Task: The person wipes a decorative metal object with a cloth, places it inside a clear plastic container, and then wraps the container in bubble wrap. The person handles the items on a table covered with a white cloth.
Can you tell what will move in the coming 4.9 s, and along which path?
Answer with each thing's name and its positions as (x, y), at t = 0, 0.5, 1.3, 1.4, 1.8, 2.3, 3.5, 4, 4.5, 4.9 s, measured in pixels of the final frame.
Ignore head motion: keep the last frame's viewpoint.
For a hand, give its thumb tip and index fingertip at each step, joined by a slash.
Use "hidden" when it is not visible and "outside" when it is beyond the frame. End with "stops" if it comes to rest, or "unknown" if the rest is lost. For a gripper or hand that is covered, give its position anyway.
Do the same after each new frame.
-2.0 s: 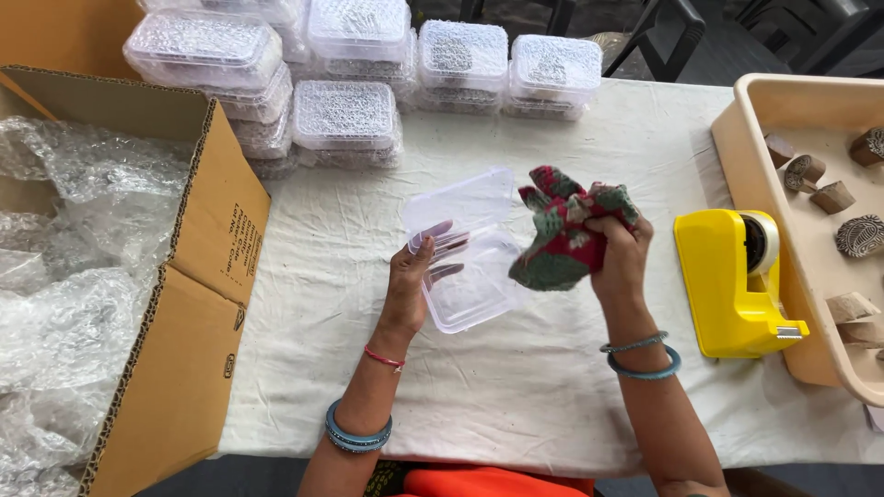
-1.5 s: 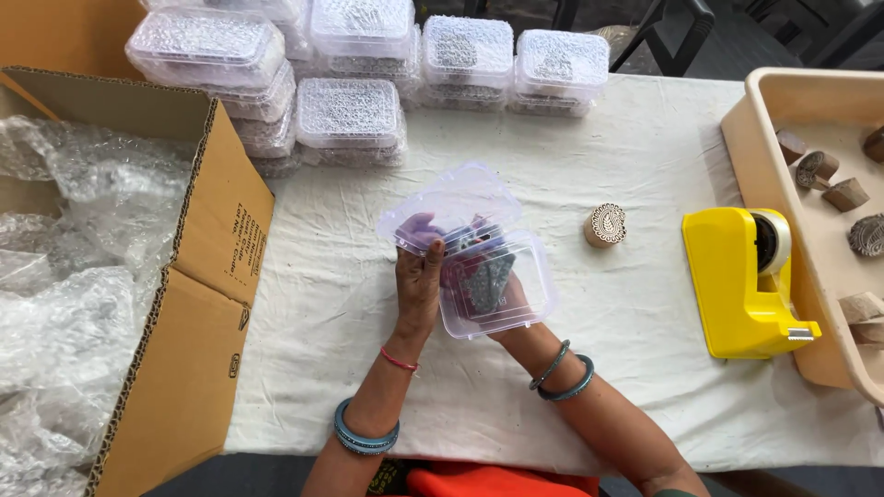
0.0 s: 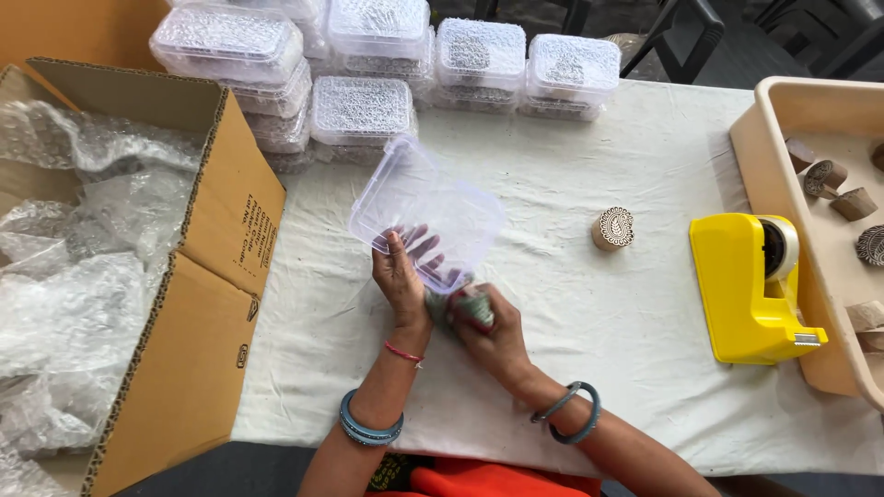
clear plastic container with hinged lid: (425, 221) (489, 224) (464, 222) (454, 228) (507, 302) (492, 290) (495, 288) (483, 254) (485, 242) (487, 254)
red and green cloth: (463, 306) (473, 269) (474, 294) (497, 326) (547, 237) (542, 242) (493, 237) (532, 241) (466, 306) (463, 310)
left hand: (394, 236)/(404, 228) (449, 250)/(452, 232) (423, 229)/(433, 223) (416, 225)/(426, 219) (477, 252)/(473, 221) (463, 245)/(446, 218) (461, 243)/(473, 248) (435, 234)/(450, 228) stops
right hand: (464, 310)/(470, 294) (470, 279)/(477, 243) (478, 300)/(458, 273) (526, 315)/(502, 274) (575, 217)/(540, 212) (536, 244)/(534, 221) (499, 260)/(494, 221) (526, 272)/(537, 245) (473, 328)/(457, 281) (469, 322)/(447, 275)

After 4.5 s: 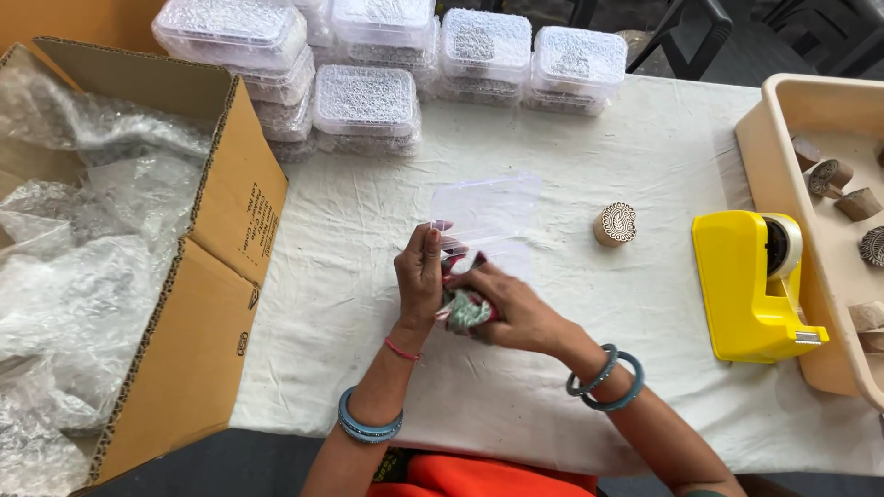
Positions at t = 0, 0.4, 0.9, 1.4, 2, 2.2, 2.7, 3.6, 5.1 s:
clear plastic container with hinged lid: (486, 237) (488, 249) (472, 240) (540, 209) (541, 212) (537, 211) (541, 210) (547, 232) (541, 238)
red and green cloth: (467, 301) (465, 304) (565, 350) (674, 305) (698, 299) stops
carved paisley printing block: (616, 224) (616, 224) (616, 224) (616, 224) (620, 225) (558, 240) (541, 241) stops
left hand: (435, 230)/(452, 228) (430, 231)/(449, 229) (421, 225)/(440, 227) (498, 177)/(504, 184) (534, 280)/(505, 204) (532, 281)/(500, 202) (530, 281)/(502, 202) (535, 282)/(490, 183) (517, 282)/(512, 216)
right hand: (474, 323)/(458, 276) (470, 317)/(448, 270) (573, 377)/(567, 336) (659, 307)/(673, 255) (610, 244)/(618, 199) (558, 261)/(557, 209) (551, 256)/(550, 217) (612, 207)/(595, 202) (572, 273)/(570, 214)

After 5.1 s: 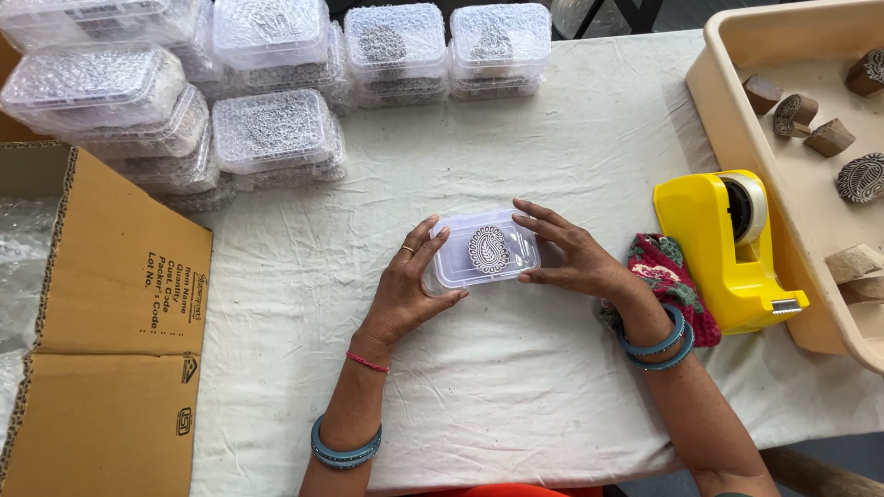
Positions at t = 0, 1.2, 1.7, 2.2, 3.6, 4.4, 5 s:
clear plastic container with hinged lid: (483, 250) (484, 247) (484, 251) (474, 255) (438, 245) (472, 254) (483, 295)
red and green cloth: (667, 284) (667, 284) (667, 284) (667, 284) (456, 211) (529, 281) (534, 270)
carved paisley printing block: (488, 250) (488, 250) (485, 251) (478, 255) hidden (472, 255) (480, 294)
left hand: (466, 300)/(449, 231) (465, 289)/(447, 233) (468, 303)/(432, 214) (440, 262)/(418, 221) (437, 272)/(422, 213) (433, 244)/(441, 221) (466, 272)/(467, 232)
right hand: (521, 282)/(510, 218) (517, 288)/(507, 218) (519, 291)/(519, 202) (527, 297)/(538, 210) (454, 239)/(437, 223) (519, 264)/(514, 238) (530, 234)/(517, 207)

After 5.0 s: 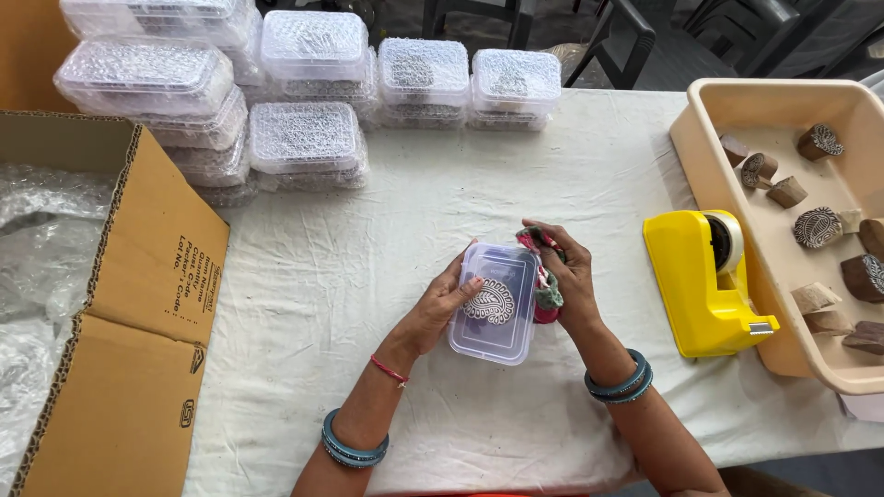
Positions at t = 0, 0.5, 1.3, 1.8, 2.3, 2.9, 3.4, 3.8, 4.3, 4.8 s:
clear plastic container with hinged lid: (495, 302) (441, 255) (479, 263) (515, 275) (478, 248) (471, 247) (474, 242) (494, 255) (499, 272) (493, 276)
red and green cloth: (543, 280) (505, 339) (517, 326) (539, 321) (495, 337) (510, 336) (492, 344) (517, 328) (517, 324) (536, 335)
carved paisley printing block: (489, 302) (438, 259) (478, 260) (523, 273) (471, 247) (462, 241) (466, 239) (493, 252) (510, 266) (505, 283)
left hand: (482, 278)/(480, 244) (415, 247)/(404, 223) (457, 264)/(437, 248) (467, 264)/(465, 248) (453, 264)/(460, 250) (463, 269)/(450, 247) (471, 274)/(442, 236) (477, 293)/(457, 241) (481, 305)/(476, 253) (462, 281)/(455, 248)
right hand: (539, 248)/(529, 223) (530, 309)/(519, 279) (550, 276)/(543, 257) (563, 257)/(557, 235) (506, 304)/(496, 278) (519, 295)/(519, 281) (483, 307)/(481, 296) (516, 297)/(512, 279) (517, 307)/(501, 286) (538, 270)/(536, 250)

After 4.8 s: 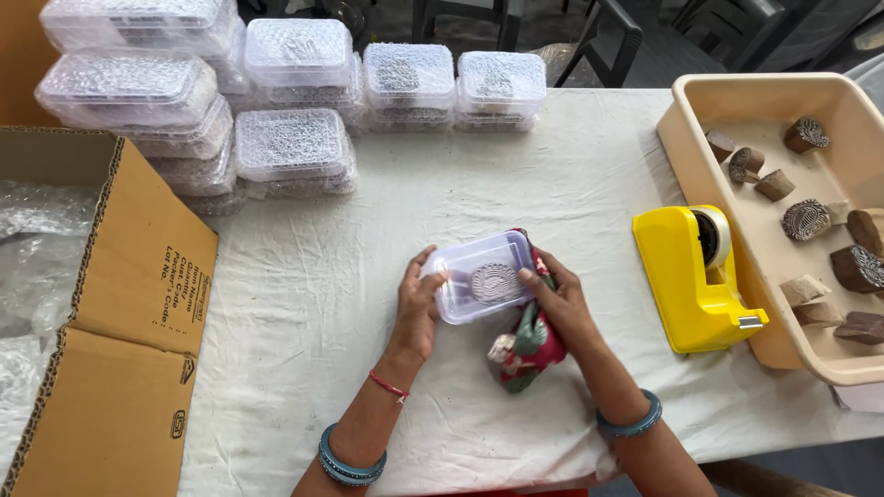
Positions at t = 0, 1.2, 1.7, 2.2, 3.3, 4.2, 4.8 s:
clear plastic container with hinged lid: (481, 276) (491, 308) (491, 308) (450, 271) (455, 261) (453, 249) (477, 259)
red and green cloth: (526, 334) (532, 354) (529, 353) (497, 373) (500, 362) (511, 356) (539, 321)
carved paisley printing block: (493, 283) (481, 304) (476, 303) (439, 275) (464, 258) (458, 241) (485, 255)
left hand: (449, 282)/(443, 249) (477, 291)/(486, 280) (477, 294)/(490, 283) (428, 266)/(433, 250) (431, 270)/(414, 266) (427, 269)/(420, 242) (479, 288)/(437, 240)
right hand: (526, 269)/(524, 249) (539, 260)/(518, 260) (541, 257)/(513, 250) (460, 331)/(487, 272) (479, 302)/(499, 253) (512, 291)/(515, 279) (533, 315)/(543, 270)

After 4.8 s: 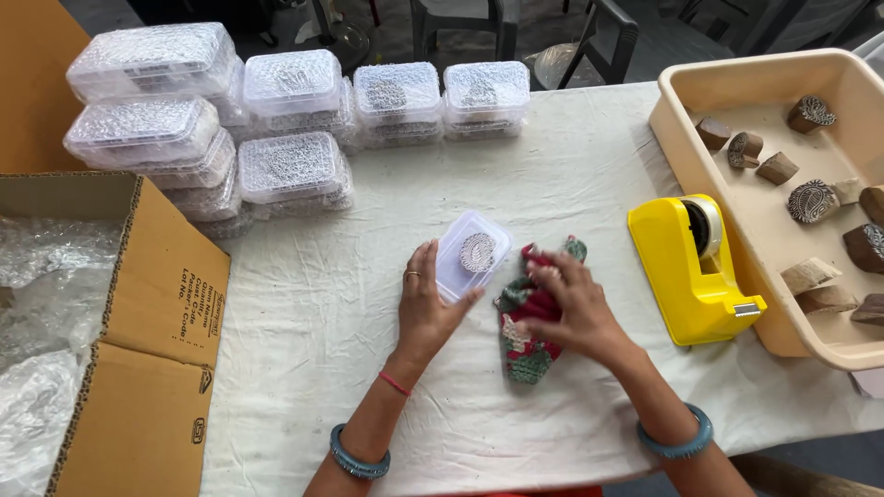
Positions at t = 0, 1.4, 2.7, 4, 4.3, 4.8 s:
clear plastic container with hinged lid: (470, 257) (454, 252) (492, 249) (465, 252) (481, 246) (474, 240)
red and green cloth: (533, 315) (503, 244) (553, 271) (505, 243) (462, 255) (623, 316)
carved paisley printing block: (477, 253) (459, 249) (479, 241) (467, 247) (465, 242) (461, 235)
left hand: (473, 285)/(429, 241) (474, 304)/(413, 239) (481, 298)/(477, 216) (474, 296)/(428, 213) (468, 283)/(420, 211) (473, 285)/(415, 207)
right hand: (527, 309)/(535, 265) (501, 233)/(511, 228) (554, 252)/(562, 240) (494, 232)/(496, 221) (455, 270)/(442, 257) (619, 311)/(610, 287)

